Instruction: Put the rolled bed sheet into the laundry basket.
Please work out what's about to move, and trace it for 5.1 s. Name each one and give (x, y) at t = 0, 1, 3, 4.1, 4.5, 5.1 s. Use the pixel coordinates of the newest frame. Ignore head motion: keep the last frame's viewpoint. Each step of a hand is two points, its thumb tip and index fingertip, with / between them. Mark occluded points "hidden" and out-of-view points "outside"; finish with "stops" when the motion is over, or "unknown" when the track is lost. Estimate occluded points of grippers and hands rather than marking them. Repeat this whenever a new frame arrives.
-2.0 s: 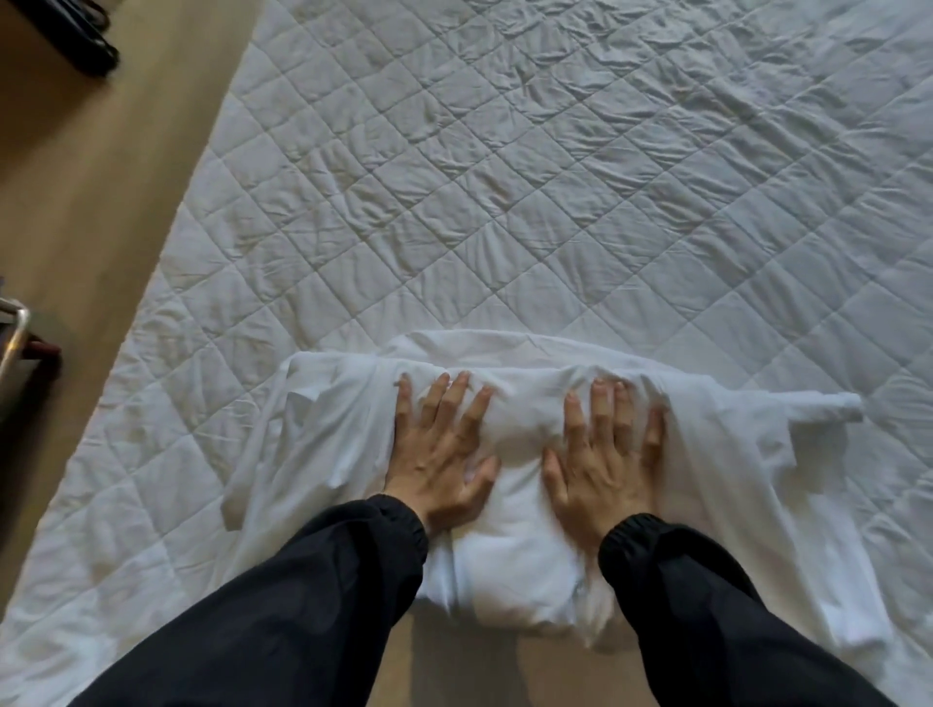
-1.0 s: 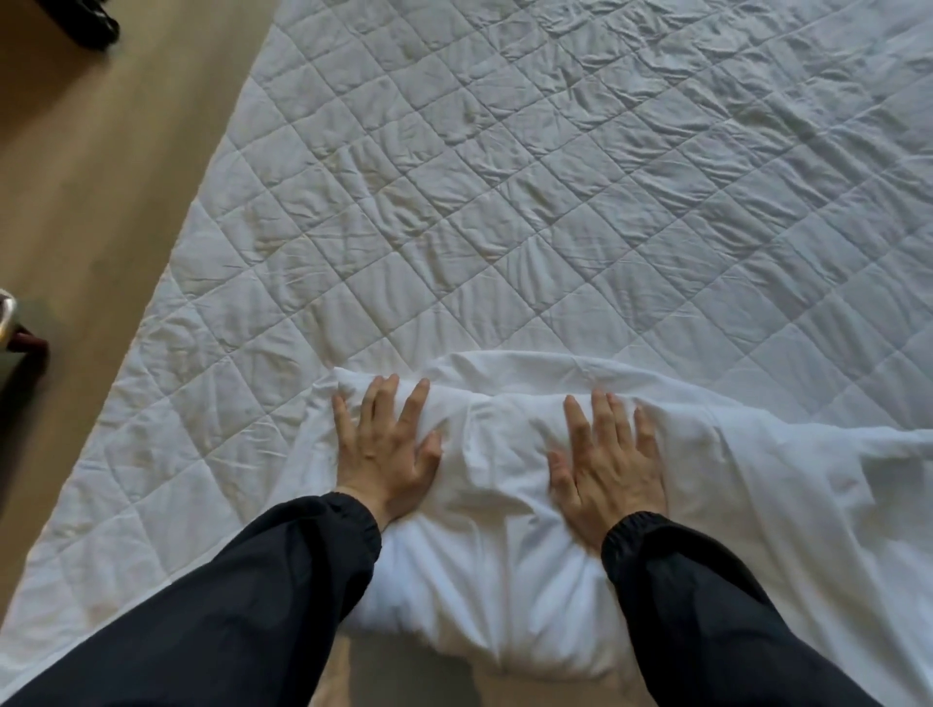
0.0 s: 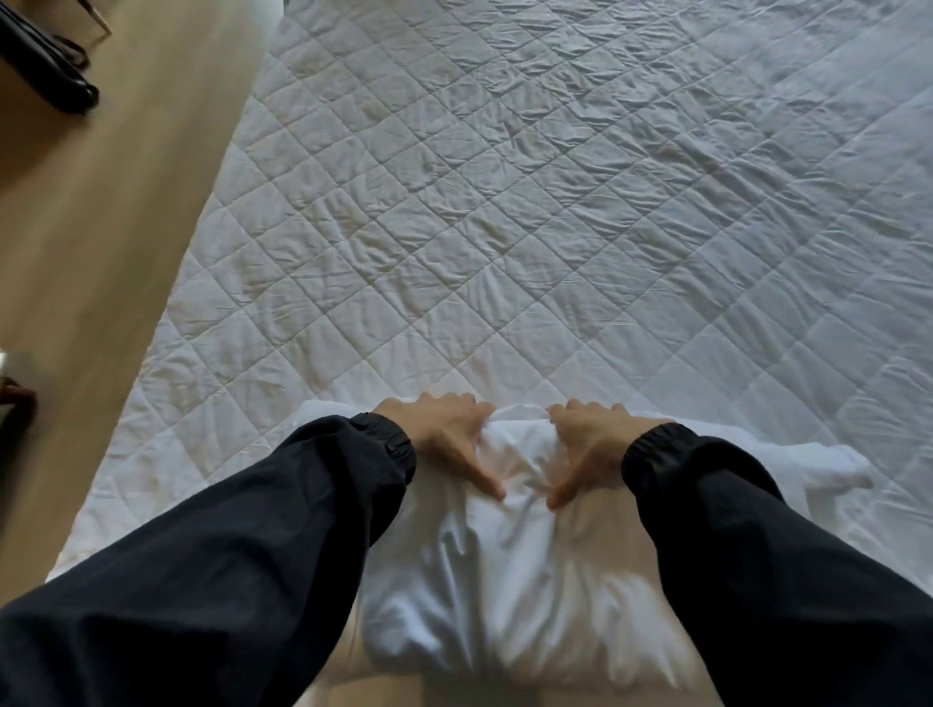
white bed sheet: (522, 525) (577, 642) (529, 624) (548, 642) (538, 630) (536, 585)
left hand: (509, 497)/(488, 436) outside/(526, 568) (483, 610)/(493, 569) outside/(479, 664) outside/(470, 689) (449, 630)/(465, 595)
right hand: (544, 509)/(548, 435) outside/(571, 588) (549, 604)/(541, 568) outside/(535, 679) outside (573, 679)/(532, 610)

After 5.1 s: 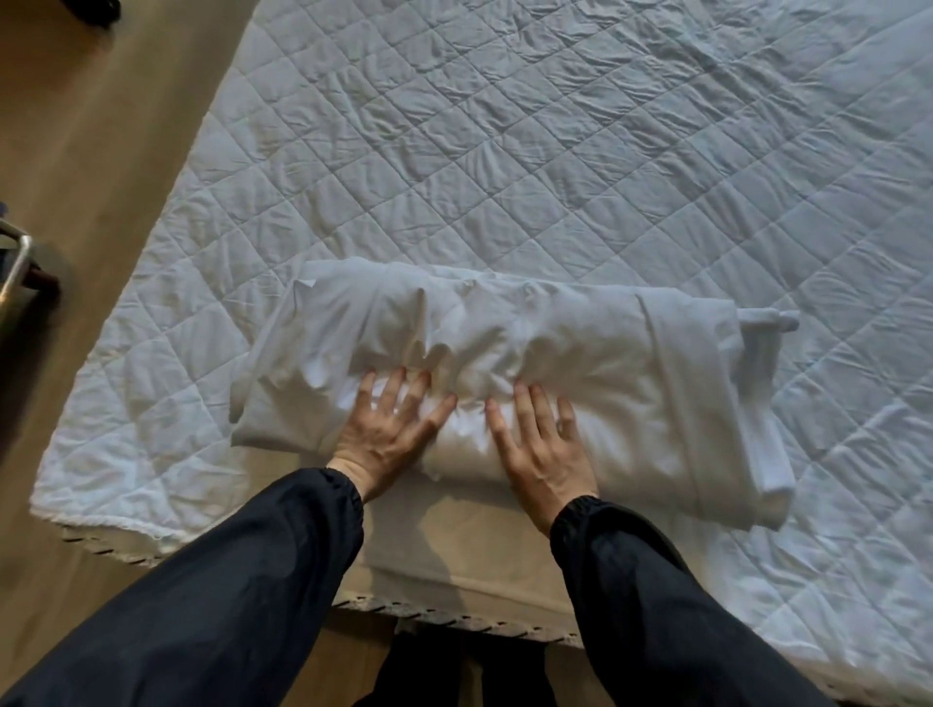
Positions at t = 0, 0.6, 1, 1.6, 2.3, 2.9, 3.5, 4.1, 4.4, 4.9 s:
white bed sheet: (507, 386) (523, 332) (523, 294) (529, 270) (516, 264) (497, 281) outside hidden hidden hidden
left hand: (428, 415)/(444, 387) (415, 369)/(458, 285) (448, 355)/(479, 230) (457, 319)/(490, 223) (458, 291)/(479, 250) (424, 319)/(434, 248) outside unknown
right hand: (534, 466)/(502, 400) (549, 391)/(503, 316) (561, 360)/(529, 244) (540, 316)/(544, 209) (553, 311)/(536, 285) (547, 304)/(534, 259) outside unknown

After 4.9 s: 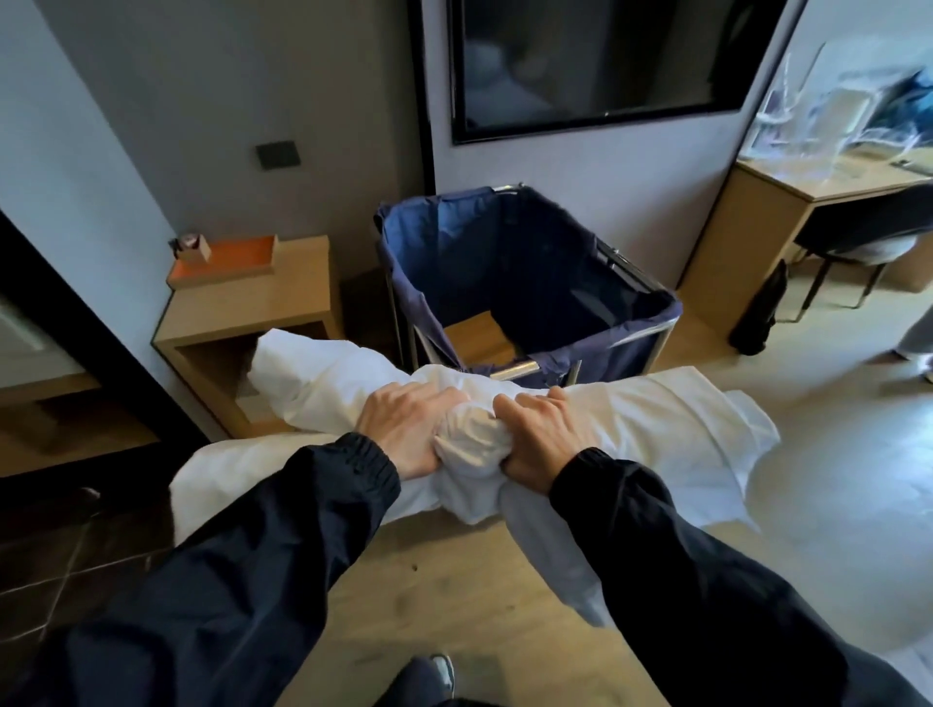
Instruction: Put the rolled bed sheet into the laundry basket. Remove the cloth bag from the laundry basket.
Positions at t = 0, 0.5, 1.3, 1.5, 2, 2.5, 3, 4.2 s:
white bed sheet: (475, 445) (495, 303) (519, 248) (519, 261) (515, 299) (515, 337) (498, 357) (498, 357)
left hand: (456, 441)/(454, 414) (479, 280)/(481, 262) (509, 225)/(512, 213) (507, 238)/(512, 229) (504, 279)/(508, 273) (487, 322)/(505, 312) (496, 318)/(504, 314) (509, 314)/(514, 308)
right hand: (515, 457)/(508, 424) (519, 300)/(518, 275) (531, 235)/(534, 218) (531, 246)/(532, 233) (518, 294)/(522, 278) (514, 333)/(516, 320) (514, 326)/(515, 322) (523, 317)/(528, 311)

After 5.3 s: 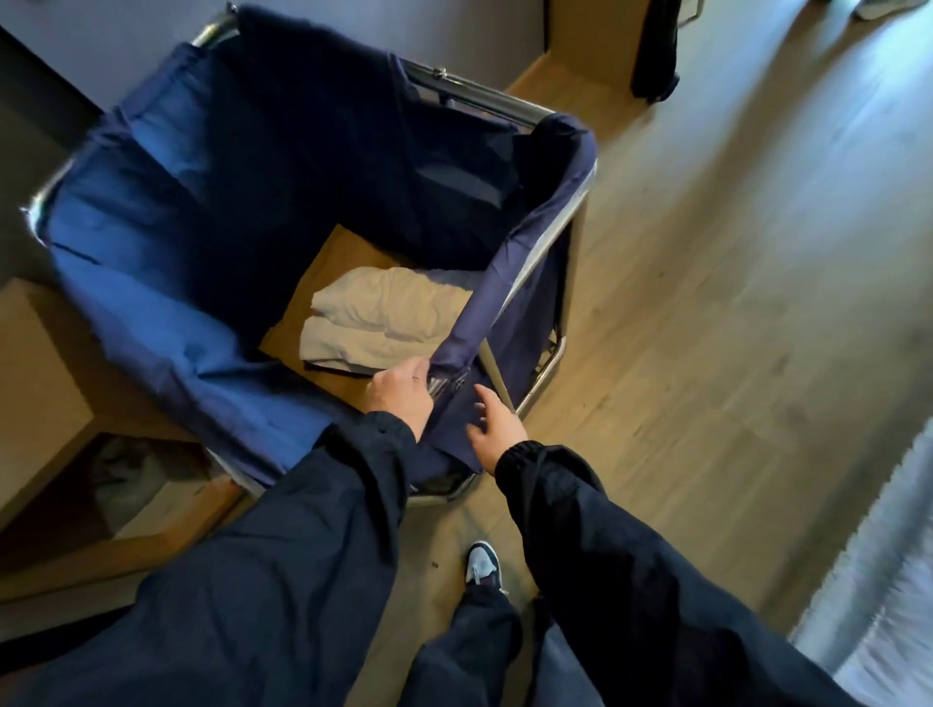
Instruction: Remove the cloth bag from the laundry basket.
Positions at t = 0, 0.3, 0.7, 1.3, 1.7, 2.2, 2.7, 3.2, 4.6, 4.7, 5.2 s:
left hand: (425, 363)/(427, 364) (415, 353)/(420, 364) (469, 361)/(442, 352) (455, 353)/(438, 338) (449, 350)/(439, 328) (477, 365)/(449, 339) (500, 353)/(478, 332) (602, 187)/(568, 159) (599, 162)/(590, 171) (593, 163)/(585, 171) (605, 168)/(593, 174)
right hand: (467, 428)/(474, 388) (455, 403)/(463, 378) (467, 397)/(464, 397) (461, 399)/(459, 384) (464, 389)/(467, 404) (469, 397)/(461, 408) (522, 356)/(508, 349) (610, 233)/(592, 225) (599, 183)/(605, 178) (599, 187)/(594, 180) (591, 183)/(585, 182)

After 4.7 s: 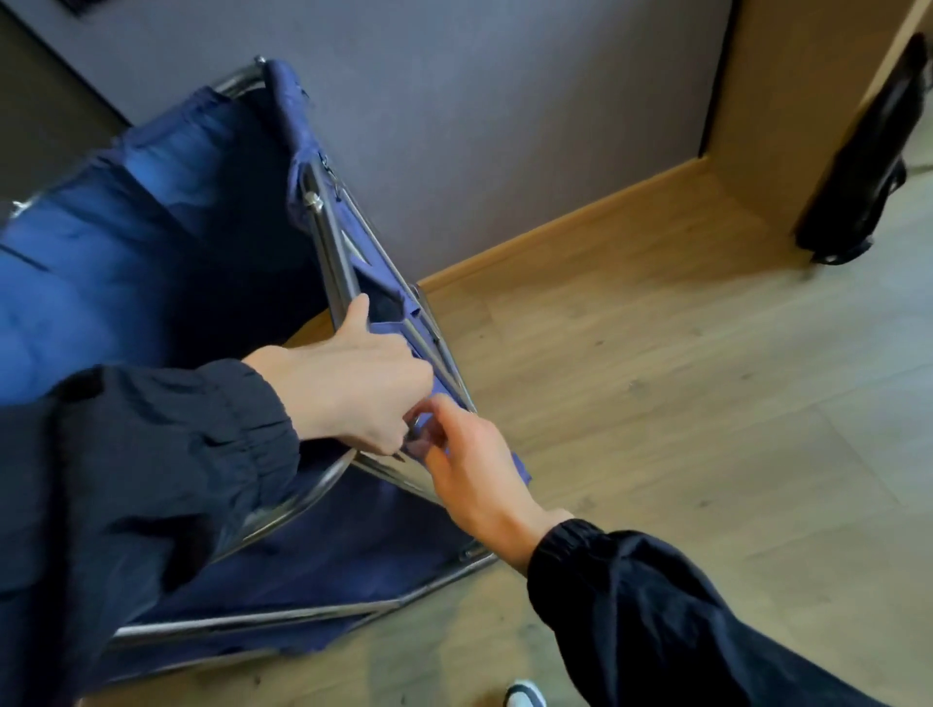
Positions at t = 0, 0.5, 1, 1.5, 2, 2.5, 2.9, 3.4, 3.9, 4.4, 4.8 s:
left hand: (399, 406)/(383, 412) (417, 421)/(396, 420) (393, 435)/(369, 364) (401, 407)/(366, 414) (413, 409)/(386, 408) (407, 407)/(373, 414) (400, 423)/(381, 419) (404, 425)/(396, 426) (401, 431)/(396, 427) (416, 435)/(397, 433) (394, 375)/(357, 288)
right hand: (414, 439)/(402, 429) (417, 423)/(401, 421) (419, 419)/(409, 416) (412, 417)/(408, 419) (416, 412)/(409, 408) (413, 409)/(406, 406) (412, 409)/(407, 408) (421, 411)/(417, 415) (421, 408)/(417, 411) (419, 404)/(403, 407) (452, 395)/(411, 391)

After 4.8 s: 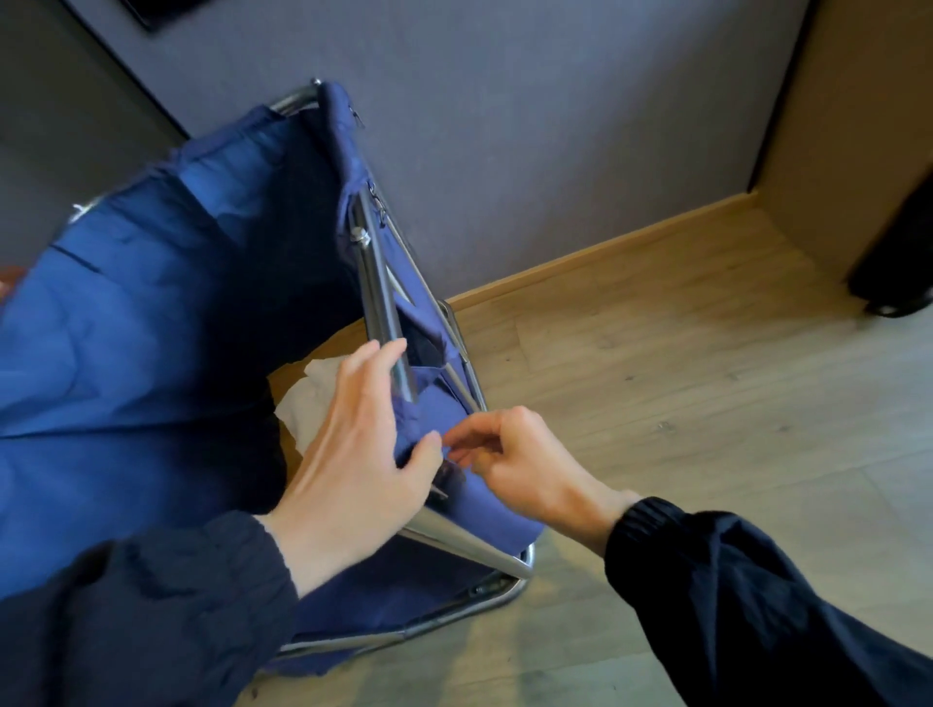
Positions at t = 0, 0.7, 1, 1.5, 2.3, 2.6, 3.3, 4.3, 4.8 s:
left hand: (432, 436)/(402, 343) (354, 260)/(349, 239) (332, 224)/(328, 210) (361, 177)/(367, 165) (367, 197)/(383, 192) (367, 227)/(383, 220) (403, 276)/(386, 272) (395, 293)/(395, 282) (403, 288)/(410, 277)
right hand: (486, 452)/(444, 443) (443, 306)/(411, 298) (407, 240)/(387, 235) (401, 209)/(387, 209) (388, 229)/(393, 215) (390, 260)/(388, 250) (415, 293)/(411, 288) (420, 279)/(416, 281) (416, 282)/(413, 282)

